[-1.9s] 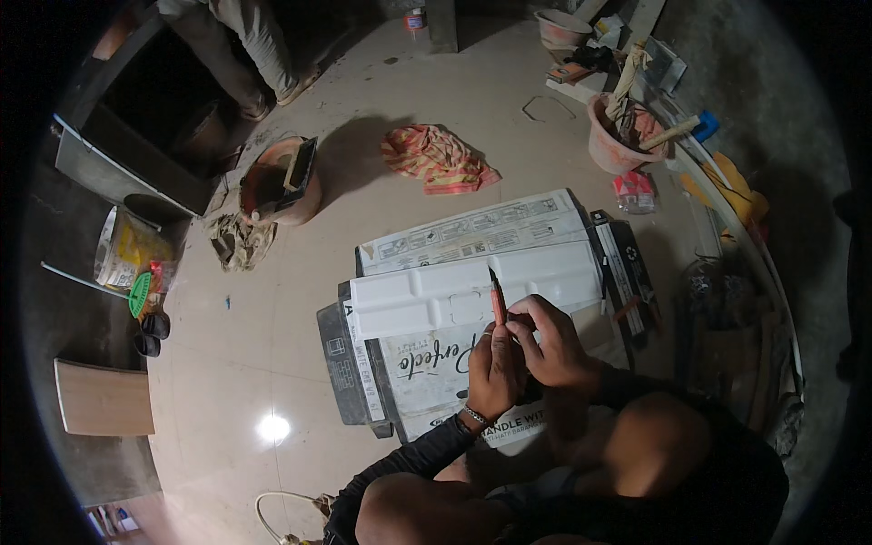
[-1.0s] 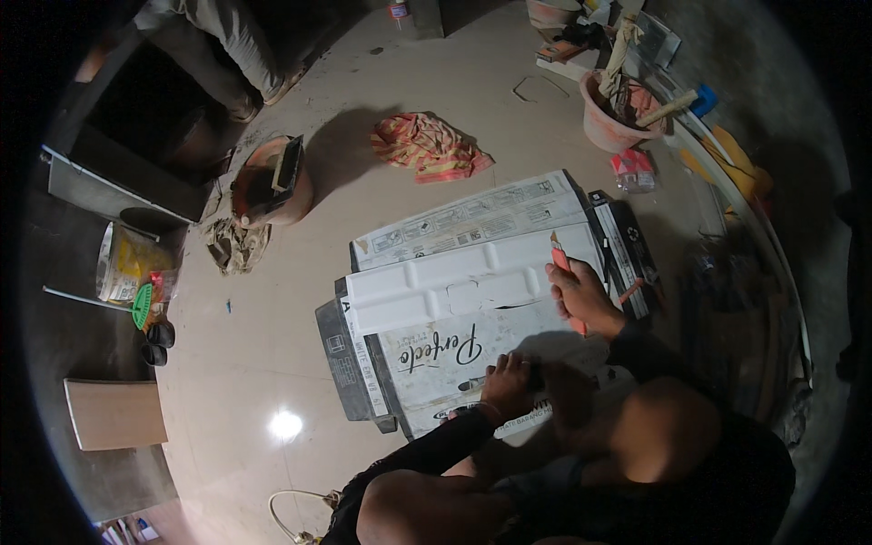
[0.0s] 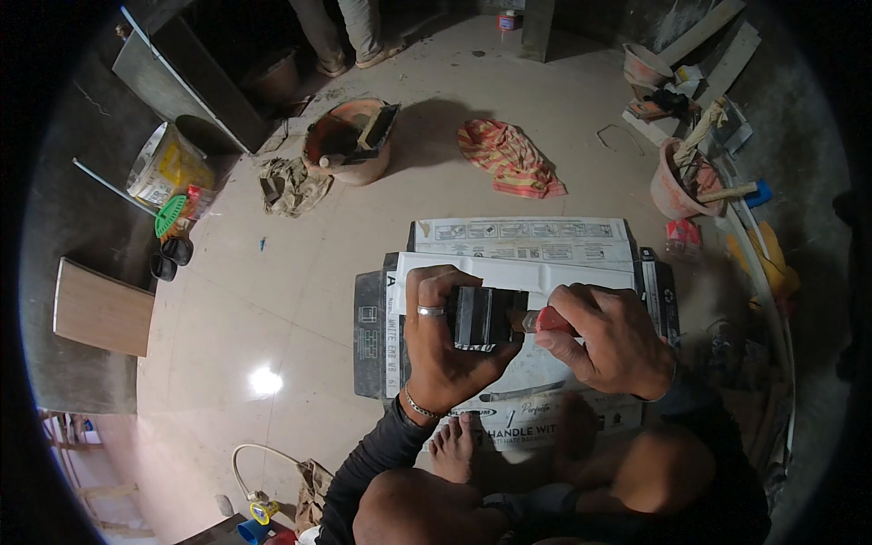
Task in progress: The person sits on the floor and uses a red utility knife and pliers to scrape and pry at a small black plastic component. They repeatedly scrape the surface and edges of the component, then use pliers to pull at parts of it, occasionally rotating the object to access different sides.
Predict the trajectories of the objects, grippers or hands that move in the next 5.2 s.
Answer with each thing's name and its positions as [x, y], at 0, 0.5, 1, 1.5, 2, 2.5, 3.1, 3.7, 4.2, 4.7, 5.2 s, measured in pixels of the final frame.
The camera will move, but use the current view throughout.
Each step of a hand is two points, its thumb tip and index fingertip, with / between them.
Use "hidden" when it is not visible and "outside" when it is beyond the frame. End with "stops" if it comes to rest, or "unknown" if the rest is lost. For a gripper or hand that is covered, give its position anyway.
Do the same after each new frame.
red utility knife: [545, 320] [545, 320] [548, 316] [633, 231] [556, 317] [557, 316] [564, 294] [552, 301] [523, 330] stops
black plastic box component: [488, 317] [484, 321] [488, 312] [489, 334] [487, 321] [489, 331] [509, 311] [487, 302] [489, 295] [494, 295] [497, 295]
left hand: [504, 330]/[471, 279] [505, 340]/[470, 288] [509, 332]/[471, 280] [503, 355]/[473, 299] [505, 333]/[472, 283] [508, 348]/[483, 303] [469, 336]/[506, 269] [454, 262]/[493, 266] [444, 264]/[477, 265] [447, 267]/[479, 264] [454, 274]/[470, 270]
right hand: [539, 342]/[559, 317] [541, 313]/[561, 291] [539, 335]/[562, 318] [608, 217]/[612, 237] [540, 340]/[565, 319] [541, 335]/[567, 314] [517, 345]/[511, 264] [543, 321]/[532, 267] [518, 337]/[515, 253] [521, 337]/[520, 251] [525, 337]/[522, 248]

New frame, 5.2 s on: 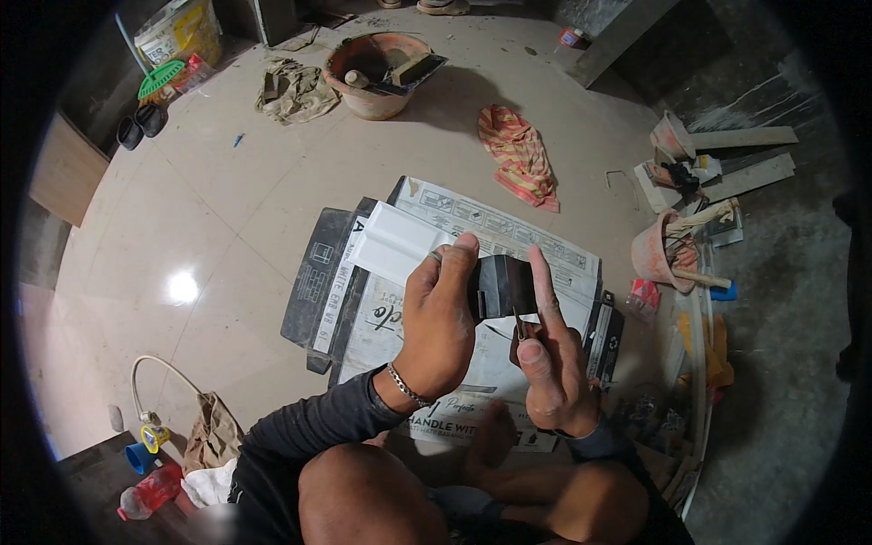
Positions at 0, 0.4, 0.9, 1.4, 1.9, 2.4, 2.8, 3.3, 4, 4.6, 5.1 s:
red utility knife: [523, 335] [520, 345] [521, 347] [517, 348] [519, 342] [517, 343] [517, 345] [541, 361] [592, 309] [582, 314] [489, 360]
black plastic box component: [501, 286] [499, 295] [497, 294] [493, 294] [491, 290] [488, 286] [492, 289] [492, 284] [524, 313] [521, 305] [472, 309]
left hand: [463, 247]/[472, 248] [456, 256]/[480, 269] [457, 260]/[464, 281] [454, 251]/[472, 274] [457, 260]/[458, 282] [447, 245]/[475, 257] [455, 248]/[475, 265] [461, 262]/[466, 252] [543, 364]/[518, 243] [524, 328]/[505, 281] [477, 322]/[490, 287]
right hand: [529, 341]/[539, 249] [524, 351]/[540, 257] [528, 345]/[530, 262] [520, 349]/[530, 262] [526, 337]/[521, 268] [520, 346]/[525, 261] [520, 349]/[528, 262] [562, 338]/[540, 266] [568, 306]/[544, 268] [563, 290]/[540, 284] [483, 371]/[489, 357]

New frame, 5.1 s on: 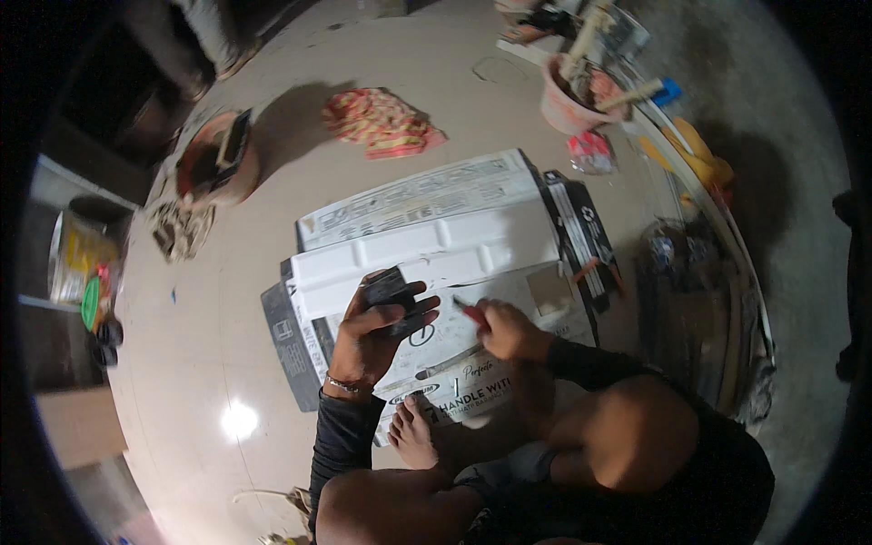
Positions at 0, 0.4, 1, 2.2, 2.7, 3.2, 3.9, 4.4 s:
black plastic box component: [392, 302] [418, 289] [410, 285] [366, 324] [377, 316] [376, 321] [361, 318] [370, 306]
orange-handled pliers: [590, 267] [579, 275] [589, 226] [433, 287] [433, 280] [439, 287] [435, 277] [538, 209]
left hand: [399, 313]/[399, 270] [449, 319]/[413, 258] [431, 325]/[389, 251] [385, 370]/[335, 283] [395, 357]/[338, 274] [393, 364]/[333, 280] [388, 357]/[328, 281] [410, 331]/[338, 281]
right hand: [476, 327]/[475, 311] [580, 261]/[587, 258] [585, 257]/[584, 227] [482, 288]/[447, 250] [469, 290]/[451, 251] [465, 296]/[452, 265] [477, 281]/[446, 245] [522, 222]/[538, 212]

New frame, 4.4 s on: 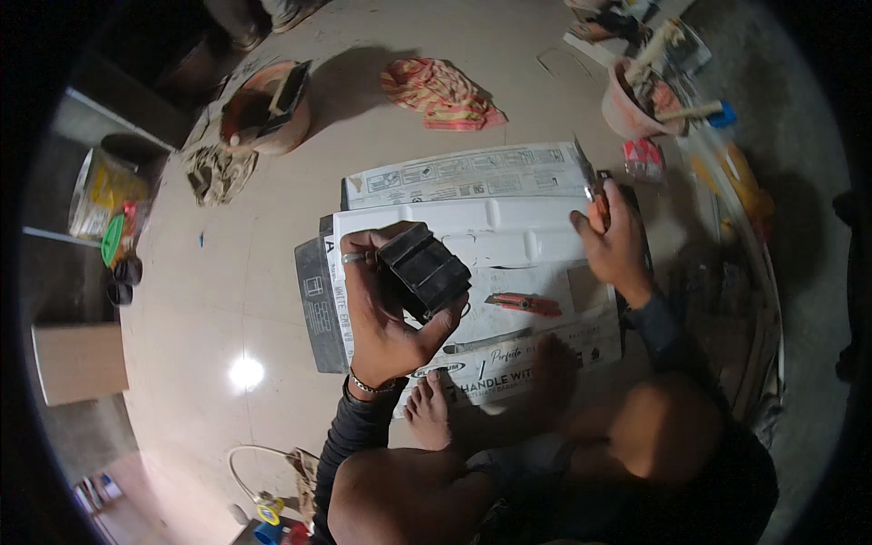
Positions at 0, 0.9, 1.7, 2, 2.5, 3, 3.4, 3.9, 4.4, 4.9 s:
red utility knife: [525, 302] [547, 258] [514, 279] [513, 297] [509, 302] [508, 309] [516, 306] [587, 181] [494, 245] [496, 274]
black plastic box component: [424, 271] [451, 261] [453, 268] [443, 266] [441, 271] [442, 277] [452, 283] [403, 277] [431, 265] [417, 271]
orange-handled pliers: [597, 204] [600, 294] [600, 294] [600, 294] [600, 294] [600, 294] [600, 294] [600, 294] hidden hidden
left hand: [461, 302]/[394, 240] [490, 278]/[447, 242] [495, 301]/[442, 231] [480, 291]/[418, 233] [477, 294]/[409, 236] [477, 296]/[406, 239] [478, 306]/[426, 252] [448, 297]/[385, 250] [431, 282]/[412, 229] [459, 299]/[403, 267]
right hand: [578, 214]/[594, 208] [539, 280]/[544, 271] [512, 292]/[514, 276] [501, 314]/[501, 261] [499, 325]/[477, 227] [496, 331]/[481, 228] [498, 321]/[488, 226] [556, 168]/[536, 178] [451, 291]/[445, 237] [493, 292]/[510, 274]

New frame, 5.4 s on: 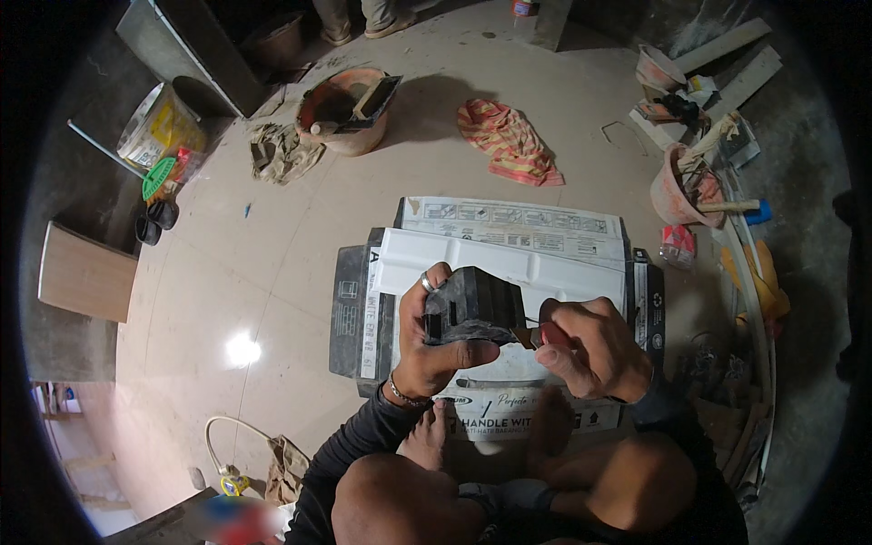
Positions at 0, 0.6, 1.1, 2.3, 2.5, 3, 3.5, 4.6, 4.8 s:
red utility knife: [548, 337] [549, 340] [556, 339] [551, 342] [548, 330] [569, 299] [537, 308] [524, 340] [524, 346]
black plastic box component: [473, 308] [474, 314] [479, 314] [472, 317] [474, 314] [507, 301] [466, 292] [478, 300] [475, 301]
left hand: [495, 353]/[456, 305] [494, 358]/[461, 316] [492, 356]/[465, 313] [479, 366]/[464, 312] [480, 353]/[461, 303] [487, 317]/[489, 271] [426, 258]/[477, 261] [427, 271]/[452, 271] [430, 275]/[457, 277]
right hand: [527, 358]/[550, 341] [530, 362]/[551, 345] [536, 363]/[554, 343] [528, 364]/[552, 342] [533, 346]/[550, 328] [524, 336]/[525, 294] [521, 328]/[537, 307] [501, 360]/[534, 344] [501, 356]/[530, 338]

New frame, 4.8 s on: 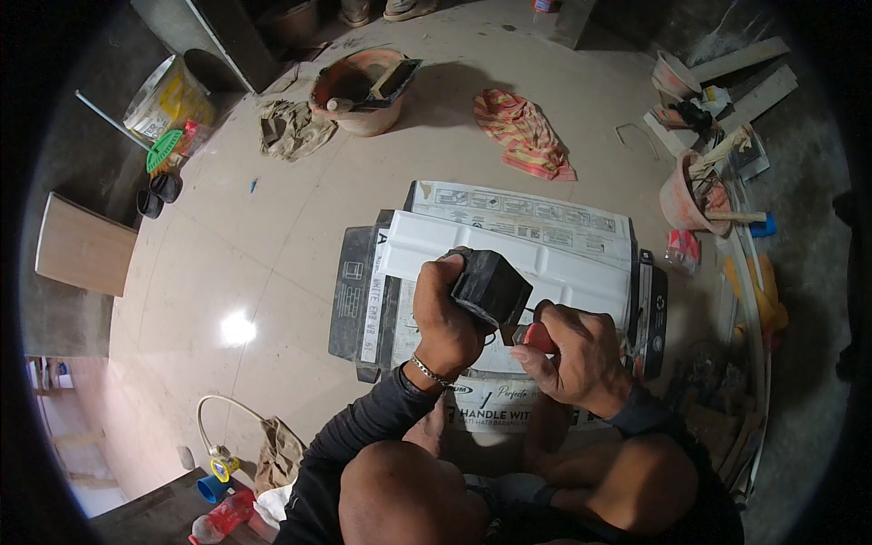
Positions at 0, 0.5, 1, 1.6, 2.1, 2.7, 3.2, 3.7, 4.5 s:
red utility knife: [535, 337] [543, 322] [537, 341] [529, 324] [626, 248] [529, 336] [573, 290] [562, 284] [556, 289]
black plastic box component: [489, 287] [489, 282] [488, 301] [478, 289] [475, 340] [471, 302] [468, 279] [475, 277] [516, 308]
left hand: [445, 258]/[471, 263] [432, 249]/[476, 250] [447, 262]/[474, 272] [422, 255]/[471, 256] [413, 286]/[468, 295] [416, 258]/[463, 270] [414, 241]/[467, 256] [440, 246]/[490, 263] [484, 261]/[534, 295]
right hand: [513, 345]/[541, 329] [539, 338]/[557, 331] [514, 354]/[545, 342] [511, 342]/[543, 339] [603, 236]/[598, 258] [517, 345]/[542, 334] [585, 289]/[567, 302] [549, 295]/[542, 295] [518, 331]/[521, 266]

